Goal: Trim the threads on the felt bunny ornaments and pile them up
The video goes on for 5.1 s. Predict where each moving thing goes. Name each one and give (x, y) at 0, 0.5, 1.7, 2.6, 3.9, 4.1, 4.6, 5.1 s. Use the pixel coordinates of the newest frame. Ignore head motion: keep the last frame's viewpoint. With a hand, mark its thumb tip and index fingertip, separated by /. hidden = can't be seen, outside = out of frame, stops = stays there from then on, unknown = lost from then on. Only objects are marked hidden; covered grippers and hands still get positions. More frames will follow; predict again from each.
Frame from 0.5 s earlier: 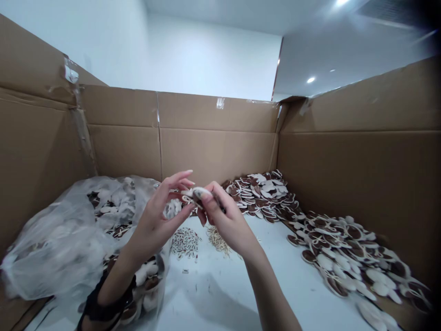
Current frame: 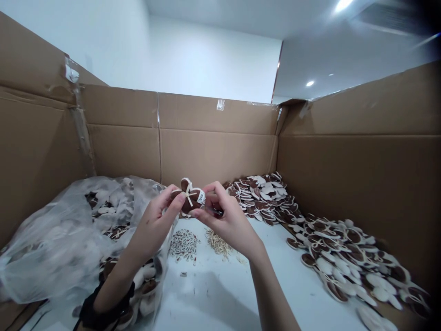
black thread snips: (216, 211) (211, 214) (217, 224) (229, 200) (204, 215) (198, 214) (202, 209) hidden
brown and white felt bunny ornament: (189, 198) (183, 200) (184, 202) (164, 202) (181, 199) (194, 200) (194, 200) (189, 199)
right hand: (191, 210)/(202, 203) (191, 209)/(205, 209) (195, 213)/(203, 230) (211, 188)/(213, 207) (190, 201)/(190, 191) (182, 207)/(194, 194) (199, 191)/(198, 205) (187, 203)/(191, 216)

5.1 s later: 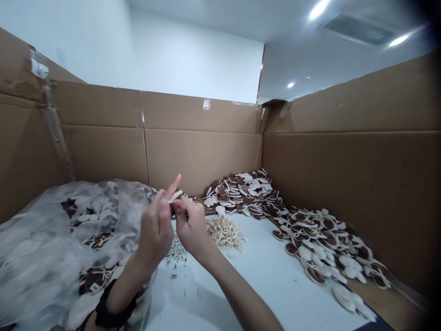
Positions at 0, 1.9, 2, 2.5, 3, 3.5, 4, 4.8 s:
black thread snips: hidden (246, 191) (229, 187) (213, 195) (185, 208) (182, 207) (182, 207) (172, 220)
brown and white felt bunny ornament: (174, 200) (136, 197) (164, 199) (178, 204) (169, 201) (165, 202) (167, 202) (161, 212)
left hand: (164, 198)/(176, 179) (143, 195)/(155, 213) (158, 195)/(165, 213) (177, 205)/(186, 201) (169, 207)/(178, 207) (164, 199)/(178, 206) (165, 193)/(177, 215) (146, 205)/(160, 228)
right hand: (172, 205)/(176, 218) (230, 173)/(223, 190) (217, 180)/(218, 189) (218, 202)/(222, 200) (186, 215)/(174, 197) (184, 216)/(171, 196) (180, 210)/(172, 201) (170, 208)/(169, 209)

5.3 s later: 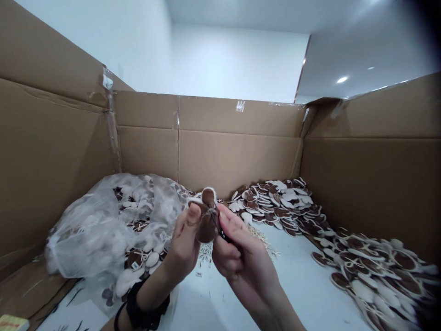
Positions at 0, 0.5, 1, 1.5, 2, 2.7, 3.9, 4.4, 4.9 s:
black thread snips: (220, 226) (224, 212) (219, 218) (222, 222) (226, 217) (269, 212) (250, 218) (252, 222) (250, 210)
brown and white felt bunny ornament: (206, 216) (209, 201) (206, 205) (208, 213) (209, 207) (215, 205) (211, 206) (221, 213) (223, 209)
left hand: (195, 205)/(205, 232) (210, 209)/(213, 222) (207, 209)/(213, 221) (202, 214)/(201, 208) (206, 205)/(210, 220) (210, 202)/(224, 211) (208, 205)/(213, 205) (220, 213)/(222, 218) (219, 207)/(222, 204)
right hand: (221, 214)/(215, 218) (229, 218)/(217, 204) (227, 226)/(214, 213) (230, 216)/(223, 231) (241, 209)/(227, 206) (245, 204)/(245, 197) (216, 216)/(236, 213) (229, 204)/(232, 227) (230, 199)/(230, 218)

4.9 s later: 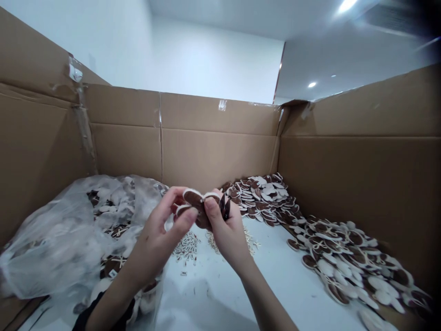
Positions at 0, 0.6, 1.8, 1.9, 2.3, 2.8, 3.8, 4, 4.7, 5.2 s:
black thread snips: (225, 207) (233, 211) (213, 210) (217, 209) (216, 207) (226, 196) (212, 208) (221, 207) (219, 208) (286, 204)
brown and white felt bunny ornament: (198, 208) (204, 215) (193, 208) (195, 208) (193, 200) (202, 195) (189, 202) (195, 208) (192, 204) (255, 178)
left hand: (194, 206)/(198, 203) (192, 216)/(198, 219) (185, 195)/(187, 207) (188, 196)/(190, 208) (185, 197)/(188, 206) (139, 185)/(132, 217) (199, 206)/(205, 197) (201, 212)/(209, 212) (199, 212)/(206, 198) (128, 214)/(119, 224)
right hand: (205, 198)/(206, 216) (209, 202)/(209, 196) (198, 200)/(206, 208) (197, 199)/(200, 213) (197, 197)/(194, 207) (207, 191)/(208, 200) (195, 198)/(198, 209) (202, 196)/(199, 215) (199, 195)/(202, 212) unknown

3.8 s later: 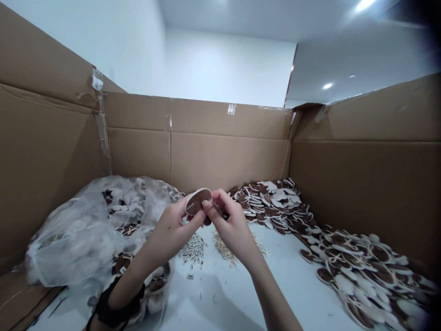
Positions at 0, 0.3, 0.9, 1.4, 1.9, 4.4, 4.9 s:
black thread snips: (221, 211) (230, 210) (229, 211) (298, 211) (346, 211) hidden (234, 209)
brown and white felt bunny ornament: (198, 204) (204, 210) (202, 206) (265, 182) (303, 168) hidden hidden
left hand: (208, 208)/(214, 199) (210, 214)/(218, 214) (208, 214)/(216, 200) (139, 213)/(131, 222) (146, 212)/(143, 219) unknown

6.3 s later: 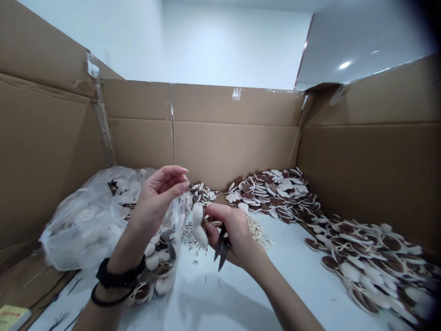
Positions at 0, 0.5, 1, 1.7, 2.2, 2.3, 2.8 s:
black thread snips: (222, 246) (231, 246) (227, 241) (231, 221) (229, 219) (230, 220) (228, 223)
brown and white felt bunny ornament: (201, 225) (211, 224) (206, 221) (207, 199) (211, 201) stops
left hand: (194, 186)/(189, 176) (49, 182)/(75, 170) outside (211, 201)/(216, 215) (213, 212)/(215, 228) (213, 207)/(218, 227) (217, 204)/(218, 220)
right hand: (207, 222)/(202, 227) (214, 220)/(209, 221) (212, 219)/(207, 216) (211, 205)/(211, 209) (207, 209)/(223, 219) (210, 207)/(221, 220) (219, 203)/(219, 219)

